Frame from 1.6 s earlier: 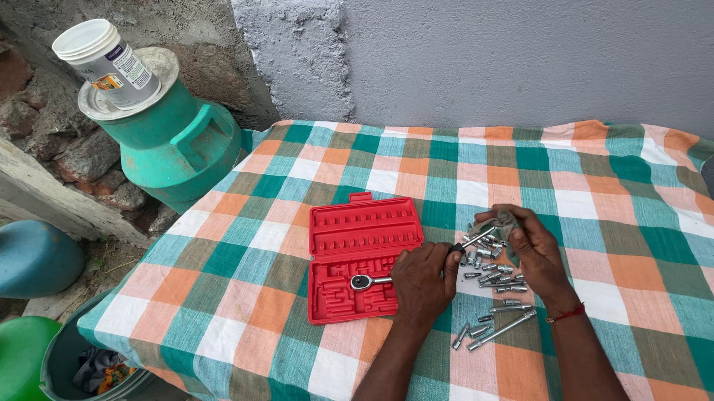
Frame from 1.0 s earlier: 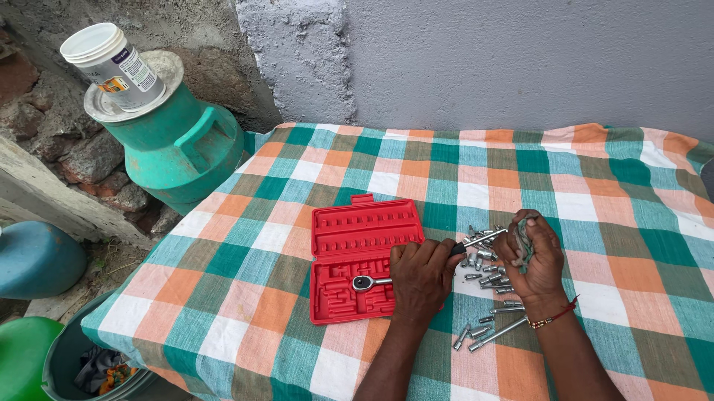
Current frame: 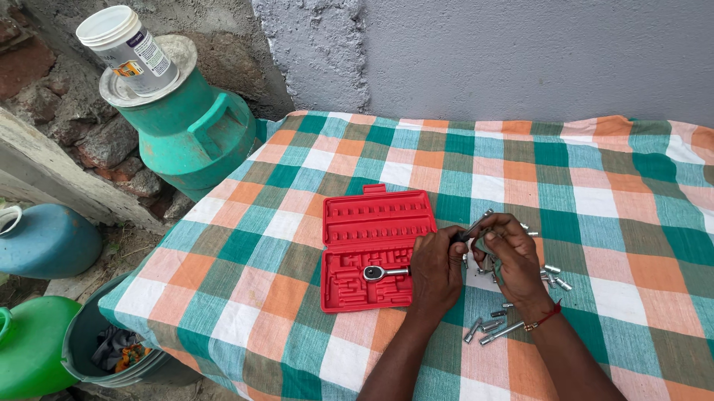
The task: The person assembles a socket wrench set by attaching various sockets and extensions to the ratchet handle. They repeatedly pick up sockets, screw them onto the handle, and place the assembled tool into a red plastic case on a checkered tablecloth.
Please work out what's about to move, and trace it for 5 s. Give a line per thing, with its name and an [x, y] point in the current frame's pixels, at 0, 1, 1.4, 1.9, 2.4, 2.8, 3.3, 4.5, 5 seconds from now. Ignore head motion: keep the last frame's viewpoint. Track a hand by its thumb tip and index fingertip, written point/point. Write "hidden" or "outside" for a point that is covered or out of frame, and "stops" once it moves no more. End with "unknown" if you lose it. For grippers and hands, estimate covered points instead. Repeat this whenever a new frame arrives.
black-handled socket driver: [459, 237] [396, 274] [399, 281] [398, 281] [400, 283] stops
small gray-green rag: [486, 247] [444, 269] [443, 276] [444, 276] [448, 278] [453, 279] [511, 245] [545, 233] [483, 231]
long chrome extension bar: [512, 329] [512, 329] [512, 329] [512, 329] [512, 329] [512, 329] [512, 329] [493, 257] [475, 250]
left hand: [463, 241]/[462, 234] [375, 283]/[375, 275] [370, 284]/[369, 275] [372, 285]/[371, 278] [370, 286]/[376, 281] [366, 289]/[375, 282] [375, 270]/[381, 261] [481, 265]/[480, 271] [465, 255]/[478, 259]
right hand: [488, 233]/[482, 227] [423, 286]/[421, 266] [424, 291]/[423, 274] [427, 288]/[431, 276] [434, 290]/[434, 277] [436, 289]/[436, 281] [491, 250]/[491, 245] [535, 217]/[524, 220] [476, 243]/[465, 218]

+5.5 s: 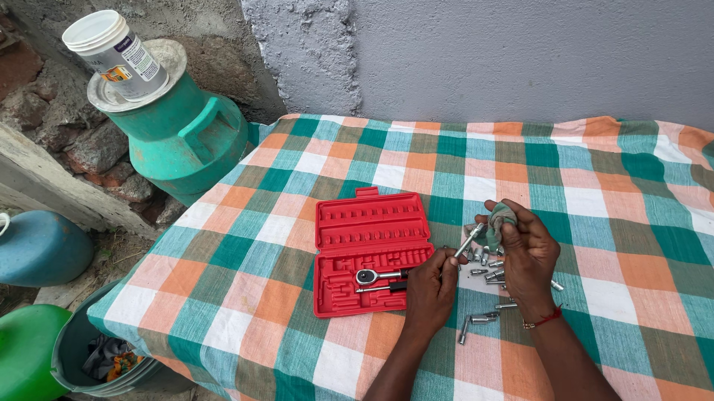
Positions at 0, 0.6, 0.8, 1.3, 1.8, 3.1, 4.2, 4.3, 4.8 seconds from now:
small gray-green rag: [500, 224] [494, 247] [507, 236] [482, 241] [510, 242] [493, 242] [488, 247] [486, 248] [480, 251]
long chrome extension bar: [464, 246] [466, 256] [463, 250] [462, 256] [473, 260] [460, 250] [456, 257] stops
left hand: [454, 258]/[463, 265] [462, 263]/[458, 259] [455, 259]/[453, 256] [461, 264]/[456, 256] [467, 269]/[462, 261] [458, 264]/[456, 253] [455, 262]/[452, 256] [454, 261]/[450, 258] [458, 261]/[456, 255]
right hand: [504, 225]/[502, 202] [501, 229]/[486, 234] [519, 223]/[505, 219] [483, 236]/[474, 227] [513, 225]/[500, 227] [489, 245]/[478, 243] [496, 240]/[474, 222] [493, 242]/[472, 225] [488, 240]/[474, 240]

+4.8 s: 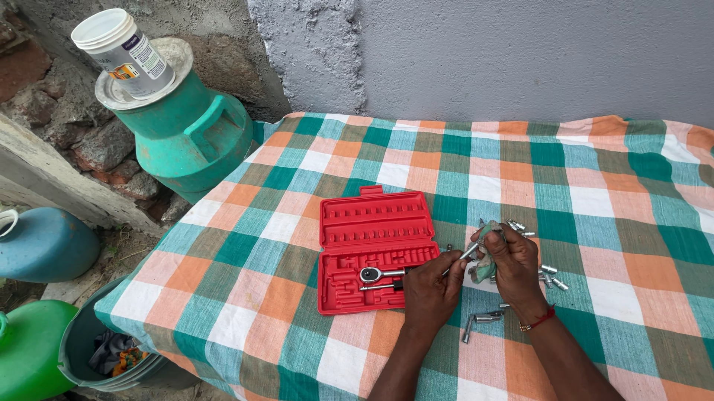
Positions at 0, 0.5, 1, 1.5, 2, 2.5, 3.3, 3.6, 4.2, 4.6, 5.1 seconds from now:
small gray-green rag: [485, 250] [500, 233] [502, 245] [490, 257] [479, 258] [555, 233] [462, 241] [452, 237] [445, 251] [448, 258] [475, 232]
long chrome extension bar: [465, 255] [467, 253] [460, 250] [466, 259] [462, 254] [463, 252] [462, 233] [456, 227] [455, 234] [456, 236] [465, 235]
left hand: [463, 259]/[461, 253] [462, 260]/[458, 259] [455, 256]/[452, 254] [465, 263]/[461, 265] [458, 257]/[455, 258] [451, 257]/[460, 273] [454, 259]/[465, 243] [447, 253]/[458, 246] [432, 249]/[451, 244] [431, 249]/[451, 244] [443, 263]/[458, 237]
right hand: [493, 238]/[479, 238] [512, 224]/[492, 214] [484, 235]/[487, 225] [481, 252]/[473, 245] [477, 235]/[472, 236] [579, 205]/[565, 216] [473, 236]/[475, 223] [453, 256]/[447, 234] [450, 261]/[448, 243] [452, 269]/[449, 251] [472, 245]/[472, 230]

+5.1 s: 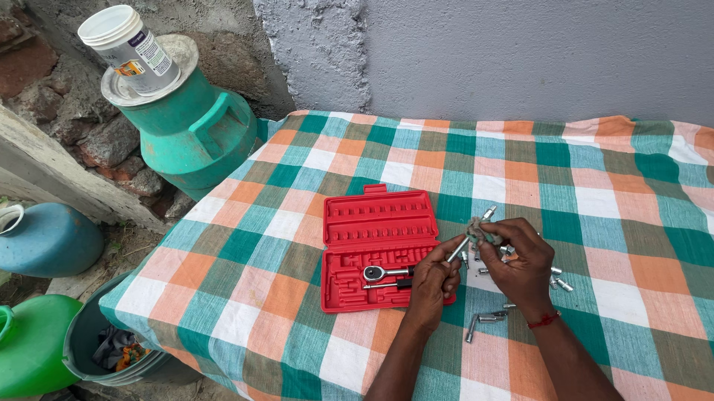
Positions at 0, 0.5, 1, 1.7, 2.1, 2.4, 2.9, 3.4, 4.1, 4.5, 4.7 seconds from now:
small gray-green rag: [481, 233] [495, 226] [498, 224] [470, 248] [471, 245] [502, 223] [480, 241] [506, 220] [470, 253] [474, 253] [501, 222]
long chrome extension bar: [471, 235] [479, 234] [482, 231] [480, 225] [478, 229] [484, 230] [482, 227] [486, 235] [481, 228] stops
left hand: [448, 263]/[463, 237] [458, 257]/[468, 243] [456, 257]/[473, 248] [456, 256]/[466, 237] [464, 259]/[468, 239] [459, 258]/[465, 240] [461, 260]/[464, 240] [470, 269]/[469, 248] [464, 263]/[464, 245] stops
right hand: [478, 245]/[478, 230] [491, 237]/[496, 221] [492, 238]/[496, 220] [474, 253]/[472, 235] [474, 254]/[471, 236] [500, 232]/[505, 216] [480, 250]/[480, 231] [502, 232]/[504, 214] [471, 259]/[465, 240] [477, 256]/[472, 236] [495, 235]/[497, 215]

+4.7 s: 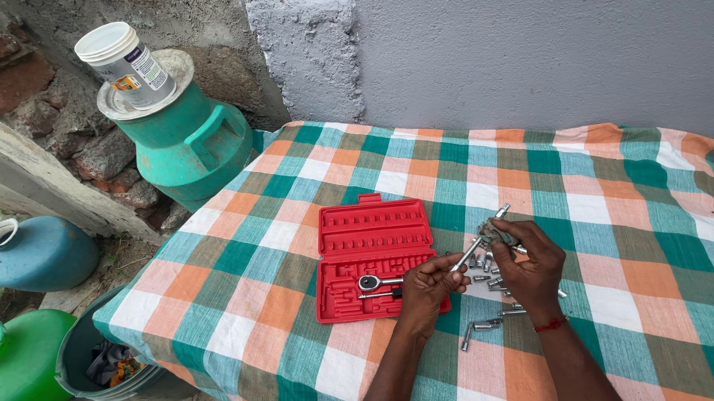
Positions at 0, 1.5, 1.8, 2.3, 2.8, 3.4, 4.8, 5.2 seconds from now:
small gray-green rag: [494, 233] [465, 259] [504, 230] [502, 230] [487, 236] [470, 253] [465, 263] [473, 258]
left hand: [461, 273]/[461, 256] [452, 265]/[460, 276] [459, 268]/[461, 279] [458, 269]/[464, 275] [456, 271]/[471, 272] [450, 266]/[461, 260] [461, 271]/[466, 260] [458, 270]/[460, 257]
right hand: [489, 245]/[490, 225] [468, 263]/[466, 246] [499, 239]/[501, 220] [495, 239]/[498, 220] [482, 246]/[484, 227] [466, 259]/[466, 241] [465, 270]/[457, 248] [468, 261]/[464, 240]

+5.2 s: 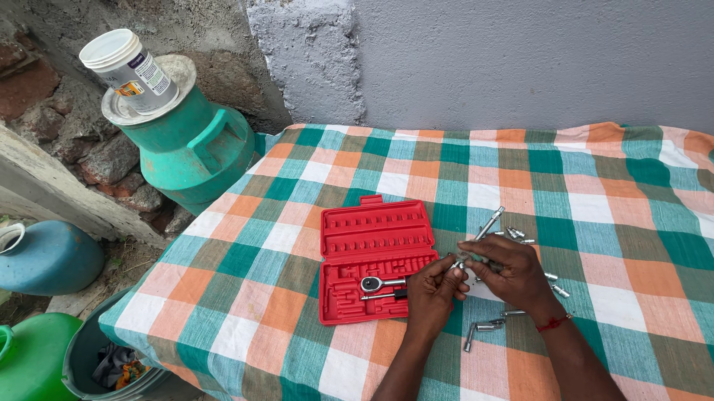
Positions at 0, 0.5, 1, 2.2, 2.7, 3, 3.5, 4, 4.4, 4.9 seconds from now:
small gray-green rag: [473, 256] [464, 257] [467, 255] [496, 234] [479, 246] [481, 245] [502, 229] stops
left hand: [458, 269]/[459, 255] [456, 266]/[459, 252] [453, 264]/[456, 250] [459, 271]/[461, 253] [456, 268]/[458, 254] [456, 266]/[469, 266] [460, 271]/[464, 257] stops
right hand: [468, 259]/[464, 238] [462, 261]/[459, 239] [462, 260]/[460, 238] [487, 240]/[489, 222] [475, 251]/[476, 234] [477, 250]/[477, 233] [492, 237]/[495, 219] [494, 235]/[497, 216] [491, 237]/[494, 217] [492, 233]/[498, 213]

